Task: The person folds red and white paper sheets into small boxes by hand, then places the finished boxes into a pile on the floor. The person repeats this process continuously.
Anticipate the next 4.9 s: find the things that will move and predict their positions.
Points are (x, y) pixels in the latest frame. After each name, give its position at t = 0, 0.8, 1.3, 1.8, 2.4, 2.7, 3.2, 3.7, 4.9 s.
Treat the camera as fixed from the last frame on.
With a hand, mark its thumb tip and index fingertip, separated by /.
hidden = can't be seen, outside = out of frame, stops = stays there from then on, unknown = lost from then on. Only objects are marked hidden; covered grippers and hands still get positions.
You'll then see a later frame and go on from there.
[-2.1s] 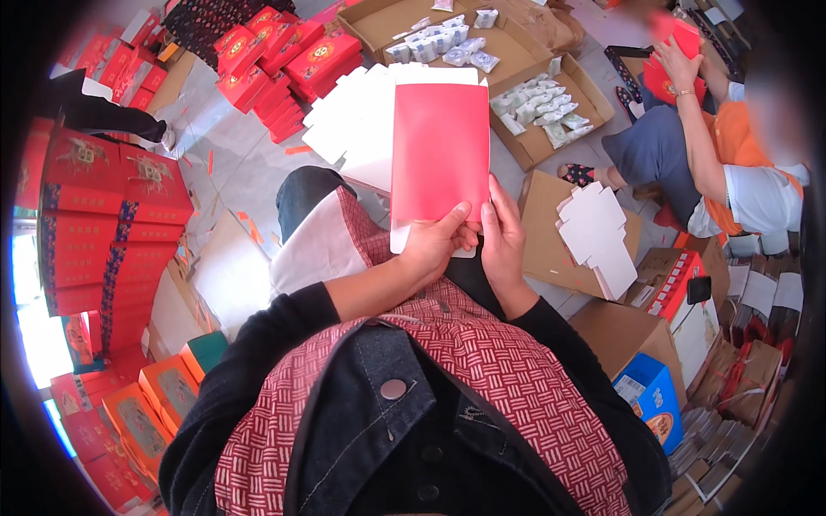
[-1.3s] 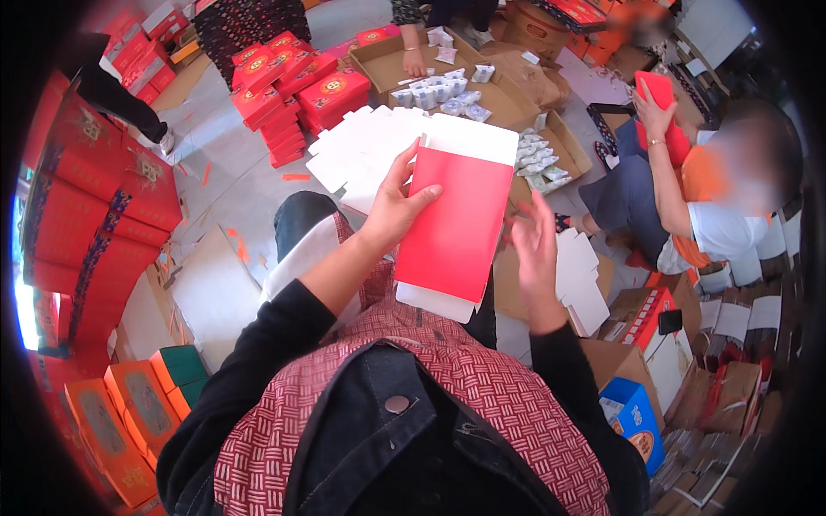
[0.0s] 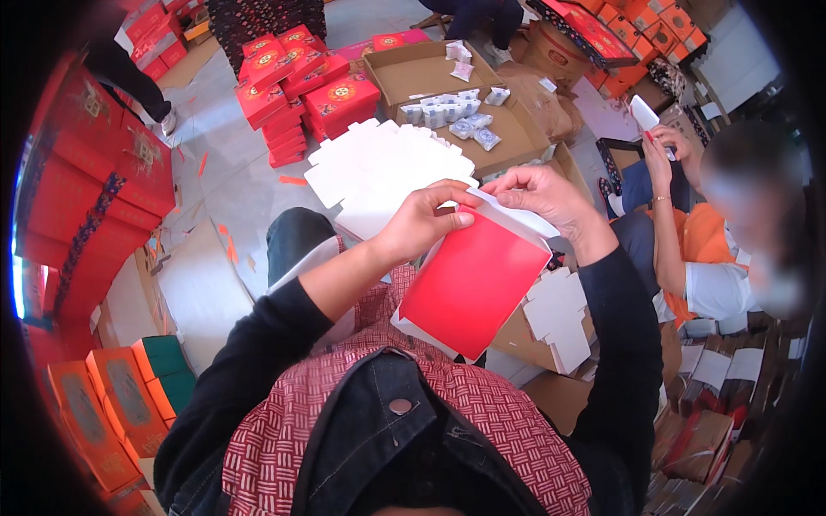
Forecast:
red paper box: (472, 277) (463, 283) (471, 281) (467, 280) (461, 284) (425, 261) (347, 147) (338, 134) (466, 344)
small white and purple packet: (462, 128) (462, 128) (462, 128) (462, 128) (462, 128) (462, 128) (462, 128) (457, 97) hidden
left hand: (469, 216)/(480, 206) (471, 226)/(474, 192) (467, 218)/(473, 207) (460, 213)/(463, 205) (460, 216)/(461, 209) (445, 219)/(436, 197) (305, 124)/(305, 136) (288, 121)/(293, 134) (451, 287)/(468, 260)
right hand: (499, 196)/(494, 195) (492, 215)/(485, 202) (526, 228)/(512, 216) (541, 228)/(532, 220) (523, 248)/(523, 241) (483, 199)/(480, 182) (483, 133)/(483, 140) (464, 101)/(465, 103) (523, 330)/(539, 296)

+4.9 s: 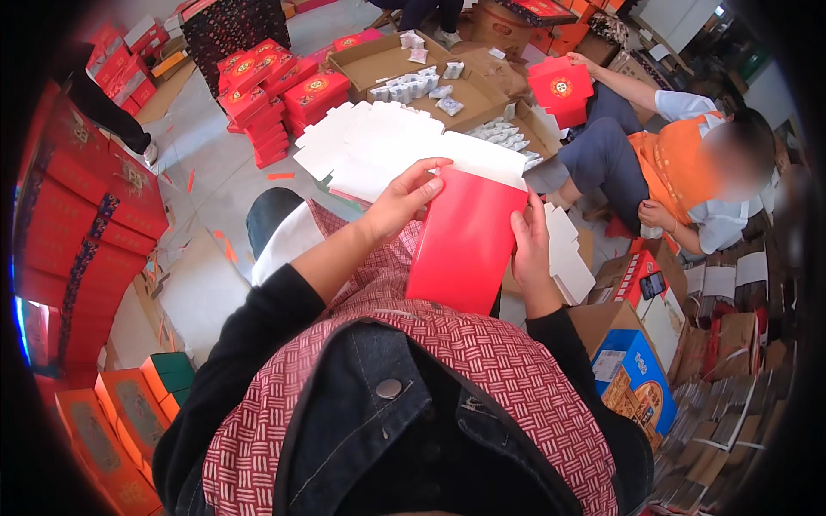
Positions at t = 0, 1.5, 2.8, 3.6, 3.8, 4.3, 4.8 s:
red paper box: (466, 240) (464, 222) stops
left hand: (439, 180)/(448, 162) (443, 153)/(449, 137) (440, 156)/(453, 155) (452, 166)/(449, 141) (452, 170)/(444, 137) (436, 155)/(452, 154) (448, 161)/(460, 166)
right hand: (513, 212)/(519, 185) (477, 156)/(467, 145) (513, 167)/(508, 159) (521, 174)/(521, 169) (519, 181)/(519, 178) (522, 182)/(519, 181) (522, 186)/(512, 185)

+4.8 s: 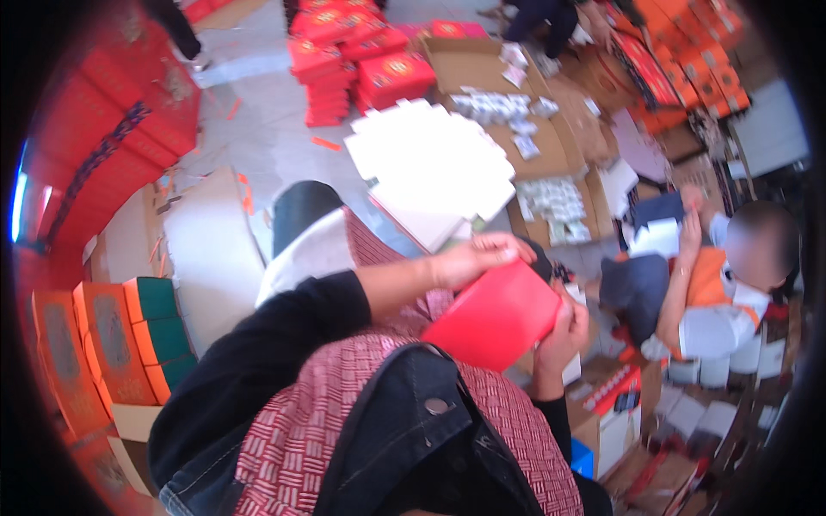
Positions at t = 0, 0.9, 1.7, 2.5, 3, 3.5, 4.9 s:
red paper box: (496, 315) (424, 131) (313, 58) stops
red paper box: (435, 193) (435, 193) (435, 193) (435, 193) (435, 193) (428, 191) (484, 316)
left hand: (514, 251)/(522, 260) (383, 147)/(384, 148) (346, 70)/(346, 77) (370, 190)/(367, 190) (367, 225)/(366, 224) (376, 243)/(377, 245) (461, 299)/(476, 282)
right hand: (568, 303)/(559, 295) (437, 177)/(430, 175) (438, 207)/(432, 208) (423, 240)/(428, 222) (463, 377)/(451, 363) (414, 240)/(421, 237) (529, 278)/(502, 276)

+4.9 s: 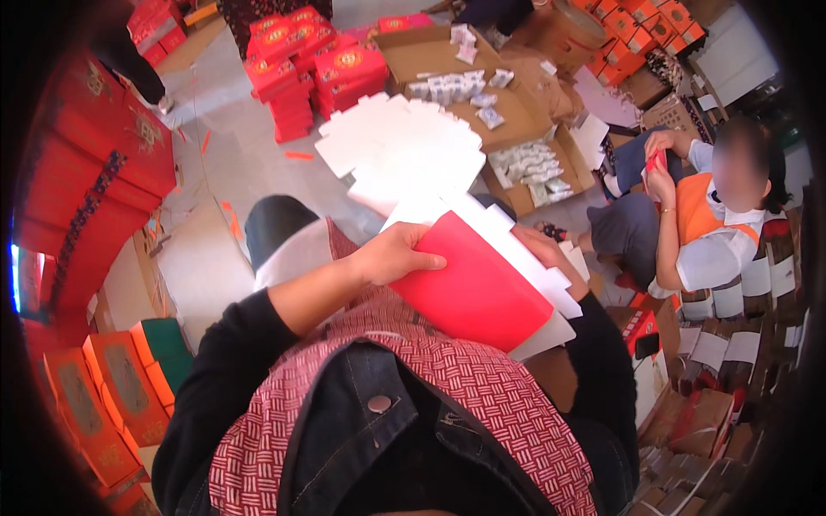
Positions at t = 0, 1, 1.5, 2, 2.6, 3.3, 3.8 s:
red paper box: (475, 277) (466, 281) (463, 282) (463, 288) (463, 289) (469, 288) (456, 292)
left hand: (447, 261)/(459, 244) (444, 266)/(445, 257) (441, 260)/(438, 237) (442, 264)/(436, 240) (439, 265)/(432, 236) (434, 275)/(437, 249) (429, 277)/(427, 265)
right hand: (509, 228)/(484, 233) (468, 231)/(459, 229) (459, 231)/(446, 226) (458, 235)/(446, 227) (458, 238)/(445, 228) (466, 232)/(452, 222) (441, 252)/(420, 227)

